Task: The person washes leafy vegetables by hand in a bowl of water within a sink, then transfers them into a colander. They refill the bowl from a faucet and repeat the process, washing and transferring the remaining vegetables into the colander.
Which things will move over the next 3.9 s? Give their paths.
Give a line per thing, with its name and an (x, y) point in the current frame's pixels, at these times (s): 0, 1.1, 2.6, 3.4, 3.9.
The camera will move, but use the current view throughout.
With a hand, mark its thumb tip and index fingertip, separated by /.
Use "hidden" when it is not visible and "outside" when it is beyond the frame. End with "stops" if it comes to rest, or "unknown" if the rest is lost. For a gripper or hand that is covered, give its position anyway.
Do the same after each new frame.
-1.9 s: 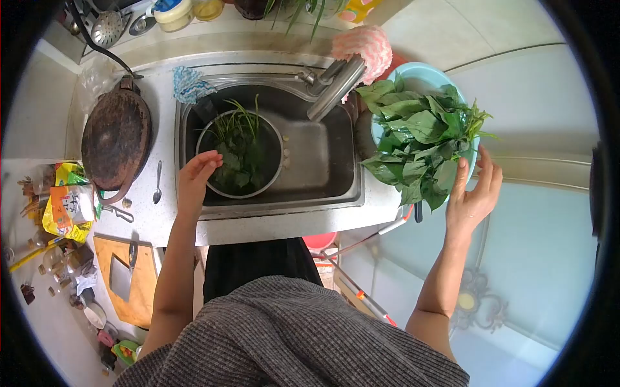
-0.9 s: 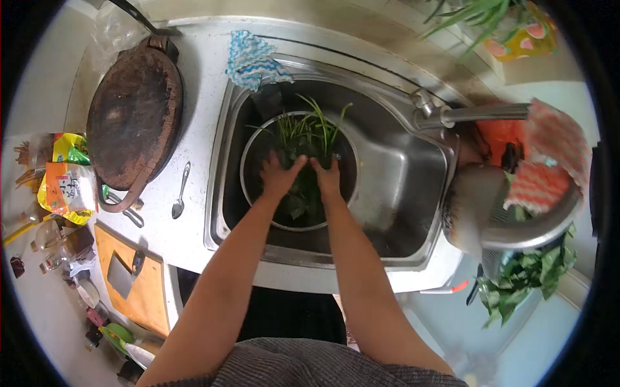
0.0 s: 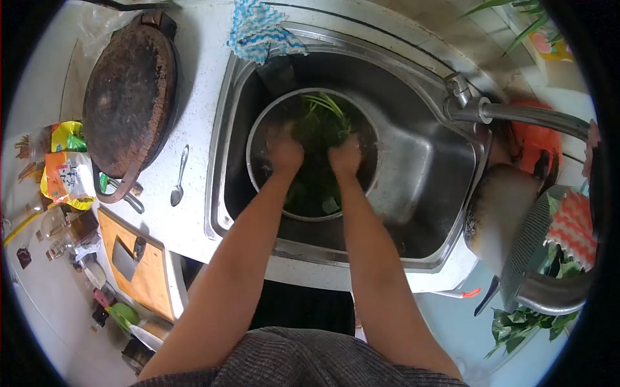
left hand: (302, 146)/(289, 126) (319, 156)/(302, 124) (295, 144)/(282, 124) (315, 145)/(297, 135) (287, 149)/(271, 126)
right hand: (325, 145)/(341, 137) (341, 139)/(343, 124) (334, 145)/(356, 137) (325, 143)/(332, 144) (332, 150)/(348, 140)

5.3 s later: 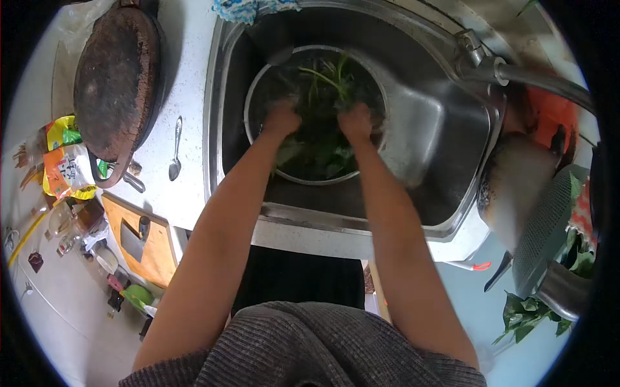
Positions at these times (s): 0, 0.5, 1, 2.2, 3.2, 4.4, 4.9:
bunch of leafy greens with long stems: (318, 126) (322, 120) (312, 124) (320, 119) (312, 124) (294, 143) (333, 370)
left hand: (300, 128)/(295, 104) (300, 155)/(280, 142) (281, 145)/(274, 144) (312, 104)/(287, 86) (339, 106)/(315, 98) (298, 151)/(303, 124) outside
right hand: (330, 117)/(345, 109) (349, 116)/(360, 98) (324, 148)/(326, 142) (335, 103)/(367, 95) (330, 93)/(326, 95) (282, 183)/(291, 154) (375, 299)/(384, 285)

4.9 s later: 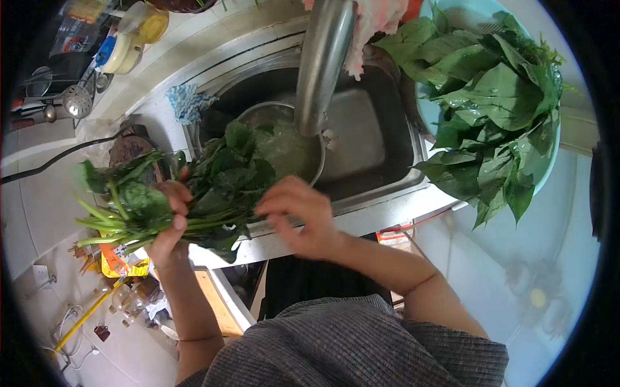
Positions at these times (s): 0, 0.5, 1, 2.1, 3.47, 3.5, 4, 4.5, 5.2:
bunch of leafy greens with long stems: (194, 198) (159, 184) (161, 186) (206, 184) (233, 181) (232, 182) (214, 179) (179, 185) (176, 210)
left hand: (184, 223)/(174, 208) (124, 211)/(112, 196) (142, 197)/(134, 180) (186, 186)/(189, 175) (181, 182)/(191, 173) (178, 180)/(188, 171) (161, 186)/(168, 177) (117, 188)/(121, 184) (134, 205)/(130, 197)
right hand: (274, 215)/(262, 198) (297, 173)/(293, 166) (296, 158)/(296, 156) (206, 239)/(202, 192) (177, 201)/(174, 165) (174, 203)/(173, 163) (188, 244)/(179, 186) (284, 201)/(285, 190) (574, 169)/(589, 157)

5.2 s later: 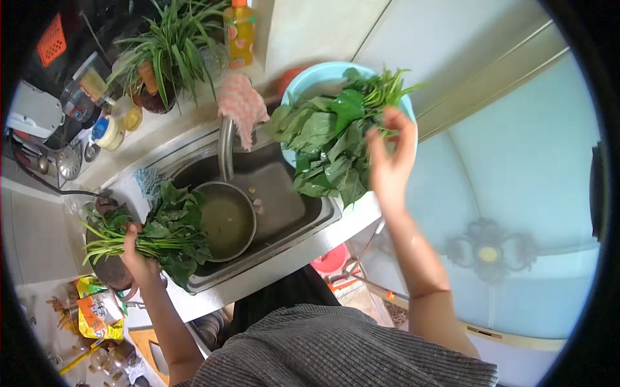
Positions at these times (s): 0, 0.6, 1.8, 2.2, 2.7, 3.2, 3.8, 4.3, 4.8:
bunch of leafy greens with long stems: (160, 235) (163, 240) (157, 238) (155, 237) (126, 268) (138, 267) (148, 239) (152, 229) (159, 228)
bunch of broad-leaved greens: (334, 135) (343, 132) (356, 125) (373, 104) (204, 177) (199, 225) (223, 224) (221, 227) (232, 223)
left hand: (134, 228)/(129, 226) (146, 231)/(136, 226) (137, 228)/(131, 225) (136, 227)/(130, 225) (118, 254)/(109, 246) (142, 255)/(133, 253) (150, 237)/(141, 239) (154, 227)/(144, 231) (151, 226)/(144, 228)
right hand: (367, 138)/(383, 123) (368, 102)/(383, 107) (410, 78)/(392, 77) (454, 32)/(429, 25) (169, 122)/(159, 95) (181, 224)/(182, 205) (220, 221)/(223, 208) (221, 223)/(217, 207) (233, 230)/(229, 220)

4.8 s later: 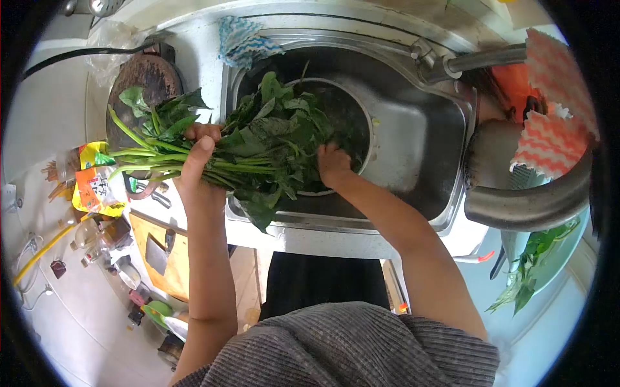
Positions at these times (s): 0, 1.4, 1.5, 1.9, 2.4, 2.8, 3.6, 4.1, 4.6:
bunch of leafy greens with long stems: (223, 150) (217, 153) (212, 154) (208, 153) (213, 155) (222, 147) (208, 151) (212, 151) (182, 154)
bunch of broad-leaved greens: (325, 140) (313, 132) (314, 127) (315, 126) (322, 124) (319, 131) (313, 135) (309, 132) (337, 127)
left hand: (208, 144)/(191, 136) (191, 146)/(186, 130) (188, 148)/(180, 134) (189, 152)/(175, 142) (201, 153)/(184, 138) (209, 145)/(191, 132) (189, 152)/(176, 139) (196, 156)/(183, 141) (175, 156)/(158, 142)
right hand: (326, 158)/(327, 142) (322, 153)/(323, 133) (327, 149)/(334, 135) (298, 155)/(294, 134) (303, 162)/(300, 153) (317, 148)/(315, 131) (296, 135)/(321, 97) (291, 123)/(309, 105) (314, 128)/(322, 111)

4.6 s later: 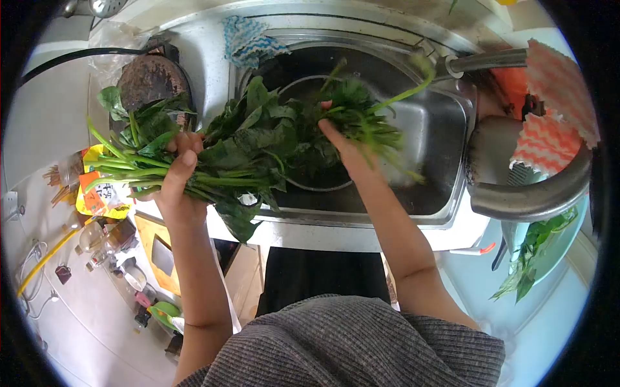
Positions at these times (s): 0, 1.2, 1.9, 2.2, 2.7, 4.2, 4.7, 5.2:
bunch of leafy greens with long stems: (199, 155) (262, 166) (286, 175) (279, 206) (208, 182) (298, 211) (270, 207) (226, 194)
bunch of broad-leaved greens: (344, 126) (280, 141) (302, 158) (311, 187) (250, 163) (342, 192) (312, 181) (266, 164)
left hand: (193, 157)/(173, 144) (301, 183)/(290, 137) (315, 168)/(303, 136) (280, 202)/(244, 141) (111, 220)/(95, 143) (315, 202)/(276, 132) (277, 202)/(241, 123) (186, 196)/(168, 130)
right hand: (322, 126)/(328, 110) (254, 186)/(285, 88) (353, 160)/(335, 104) (345, 139)/(343, 131) (334, 169)/(330, 162) (351, 178)/(370, 141) (298, 170)/(329, 149) (331, 132)/(333, 124)

